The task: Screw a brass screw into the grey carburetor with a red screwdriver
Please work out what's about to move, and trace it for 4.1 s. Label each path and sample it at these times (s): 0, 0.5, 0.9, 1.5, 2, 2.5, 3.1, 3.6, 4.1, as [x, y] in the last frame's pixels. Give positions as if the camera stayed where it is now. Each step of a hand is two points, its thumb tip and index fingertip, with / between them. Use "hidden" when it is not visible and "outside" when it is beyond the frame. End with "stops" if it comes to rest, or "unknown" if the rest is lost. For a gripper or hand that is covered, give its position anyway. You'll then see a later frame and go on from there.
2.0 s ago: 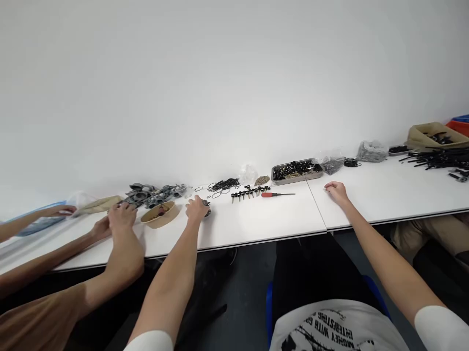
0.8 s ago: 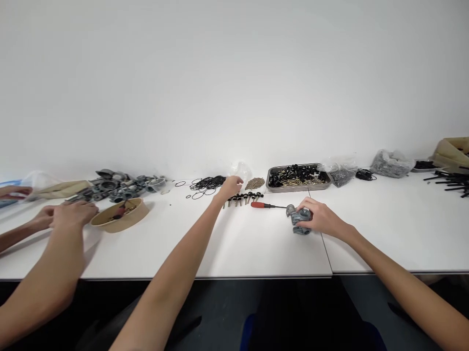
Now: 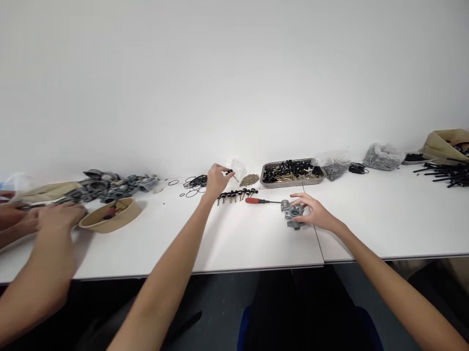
grey carburetor: [293, 214] [291, 233] [291, 234] [292, 234] [292, 234] [291, 232] [287, 226] stops
brass shaft with black head: [232, 175] [265, 228] [266, 234] [280, 235] [281, 235] [280, 234] [278, 228] [274, 231] [274, 231]
left hand: [234, 175]/[232, 176] [270, 226]/[266, 228] [272, 230]/[267, 234] [279, 238]/[279, 232] [280, 236]/[280, 232] [277, 235]/[279, 232] [271, 224]/[273, 221] [266, 198]/[270, 197] [263, 201]/[271, 204]
right hand: [292, 220]/[291, 210] [286, 244]/[288, 228] [287, 245]/[289, 227] [288, 243]/[290, 226] [290, 242]/[290, 226] [289, 242]/[289, 225] [292, 232]/[286, 215] [304, 151]/[303, 150] [298, 170]/[295, 171]

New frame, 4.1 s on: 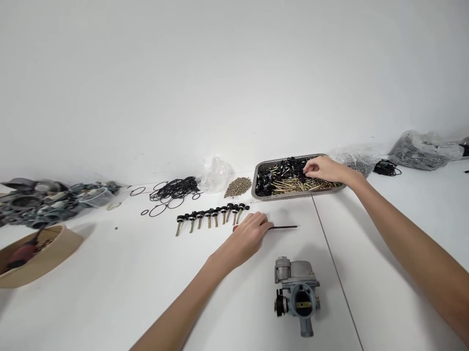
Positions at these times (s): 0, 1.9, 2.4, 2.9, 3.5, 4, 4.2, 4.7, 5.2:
red screwdriver: [264, 227] hidden hidden [201, 160] [214, 174] [204, 165] [208, 164] [211, 163] [269, 193]
round brass plate: hidden hidden hidden hidden [310, 172] [307, 236] [305, 281] [308, 297] [306, 299]
small brass screw: hidden hidden hidden hidden hidden [229, 191] [234, 192] [239, 193] [285, 230]
right hand: [309, 175]/[304, 176] [323, 176]/[313, 176] [314, 187]/[312, 187] [315, 180]/[311, 183] [314, 173]/[308, 173] [304, 238]/[301, 237] [299, 279]/[296, 284] [297, 291]/[291, 282] [291, 233]/[291, 221]

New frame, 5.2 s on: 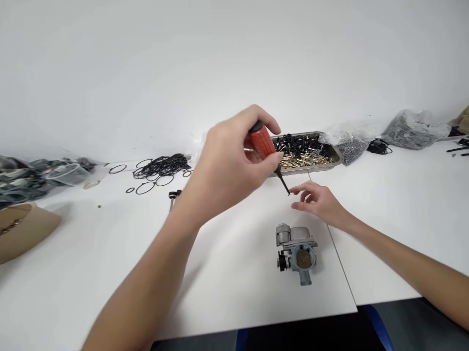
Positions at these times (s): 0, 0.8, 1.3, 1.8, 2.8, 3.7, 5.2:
red screwdriver: [272, 159] [283, 174] [273, 164] [274, 191] [301, 205] [312, 221] [326, 220]
small brass screw: [289, 194] [296, 203] [296, 220] [300, 257] [305, 254] [313, 260] [322, 270]
left hand: [279, 154]/[278, 139] [285, 168]/[291, 152] [285, 161]/[287, 138] [294, 178]/[297, 149] [304, 201]/[328, 182] unknown
right hand: [289, 204]/[289, 194] [293, 205]/[295, 207] [294, 232]/[282, 212] [296, 280]/[271, 263] [296, 280]/[276, 264] [297, 284]/[275, 263] unknown

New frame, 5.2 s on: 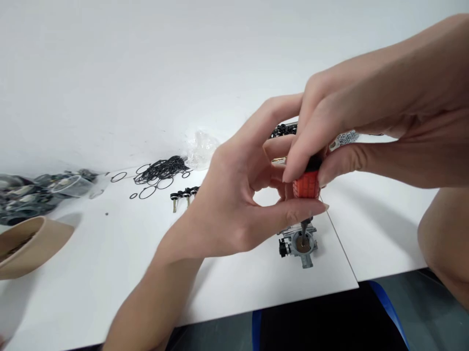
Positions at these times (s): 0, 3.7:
red screwdriver: [306, 198] [308, 210]
left hand: [328, 213]/[337, 141] [329, 255]/[355, 154]

